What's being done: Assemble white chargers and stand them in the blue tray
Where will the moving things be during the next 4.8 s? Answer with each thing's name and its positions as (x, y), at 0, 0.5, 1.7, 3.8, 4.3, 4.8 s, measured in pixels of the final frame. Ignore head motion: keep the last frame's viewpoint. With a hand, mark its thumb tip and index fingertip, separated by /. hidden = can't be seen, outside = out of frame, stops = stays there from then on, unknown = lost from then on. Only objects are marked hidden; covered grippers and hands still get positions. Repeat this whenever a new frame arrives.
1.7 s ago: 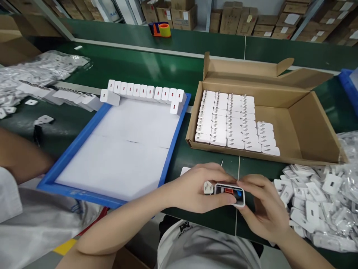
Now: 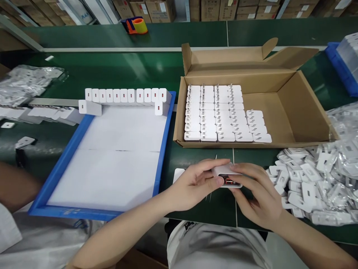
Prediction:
white charger body: (227, 176) (227, 178) (220, 167) hidden (223, 171) (227, 172)
white slotted charger cover: hidden hidden (250, 159) hidden (224, 176) (227, 177)
left hand: (224, 180)/(234, 163) (226, 179)/(231, 165) (209, 159)/(223, 154) unknown
right hand: (236, 186)/(230, 178) (236, 188)/(228, 181) (255, 172)/(253, 168) unknown

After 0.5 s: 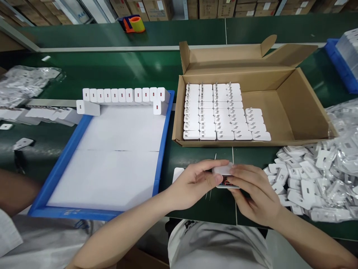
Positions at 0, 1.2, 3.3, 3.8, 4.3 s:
white charger body: (226, 176) (219, 166) hidden (222, 169) (226, 171)
white slotted charger cover: hidden (249, 158) hidden (223, 174) (226, 175)
left hand: (224, 177)/(230, 163) (207, 158)/(221, 153) unknown
right hand: (235, 186)/(227, 179) (254, 170)/(252, 166) unknown

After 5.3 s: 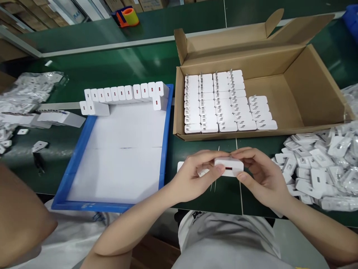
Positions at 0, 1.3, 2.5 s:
white slotted charger cover: (229, 169) (230, 178) (229, 174)
left hand: (225, 167)/(231, 157) (225, 177)/(233, 159) (225, 169)/(232, 159)

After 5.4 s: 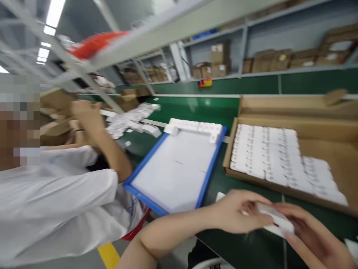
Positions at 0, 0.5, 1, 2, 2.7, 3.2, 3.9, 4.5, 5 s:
white charger body: (273, 216) (279, 215) (279, 215) (280, 218) (281, 220) (278, 219) (281, 217) (280, 215) (278, 215)
white slotted charger cover: (275, 225) (279, 223) (279, 221) (287, 225) (307, 219) (298, 224) (283, 223) (281, 221) (279, 221)
left hand: (280, 225)/(276, 206) (278, 215)/(278, 207) (276, 214)/(280, 208) (282, 235)/(289, 213) (282, 237)/(288, 213) (283, 236)/(287, 212) (281, 234)/(286, 211) (275, 217)/(284, 210) (273, 215)/(285, 210)
right hand: (286, 232)/(281, 212) (292, 239)/(292, 216) (290, 238)/(291, 214) (297, 240)/(297, 220) (320, 232)/(313, 214) (308, 238)/(309, 219) (294, 238)/(295, 218) (292, 235)/(291, 214) (288, 228)/(281, 208)

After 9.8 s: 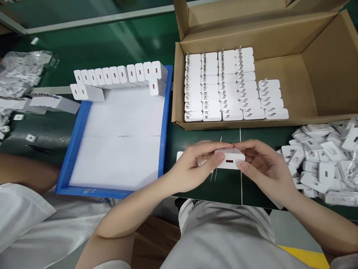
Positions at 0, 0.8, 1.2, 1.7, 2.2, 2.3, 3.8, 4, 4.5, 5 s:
white charger body: (229, 156) (229, 156) (229, 156) (227, 154) (220, 148) (220, 149) (221, 152) stops
white slotted charger cover: (229, 161) (229, 161) (230, 161) (227, 159) (220, 152) (220, 153) (227, 160) stops
thin metal rod: (218, 164) (218, 164) (218, 164) (218, 164) (216, 170) (217, 169) (293, 170) (296, 177) (301, 187) (303, 194)
left hand: (226, 155)/(234, 148) (225, 156)/(235, 148) (226, 156)/(235, 147) (223, 152)/(234, 145) (216, 145)/(228, 139) (216, 146)/(227, 139) (222, 158)/(226, 143) (223, 159)/(226, 144) (225, 162)/(228, 147) (225, 160)/(226, 145)
right hand: (238, 163)/(235, 149) (238, 163)/(235, 149) (239, 163)/(235, 148) (254, 149)/(244, 137) (232, 167)/(216, 164) (232, 167)/(220, 167) (284, 171)/(270, 165) (272, 173)/(258, 164) (266, 180)/(250, 172) (262, 182)/(248, 176)

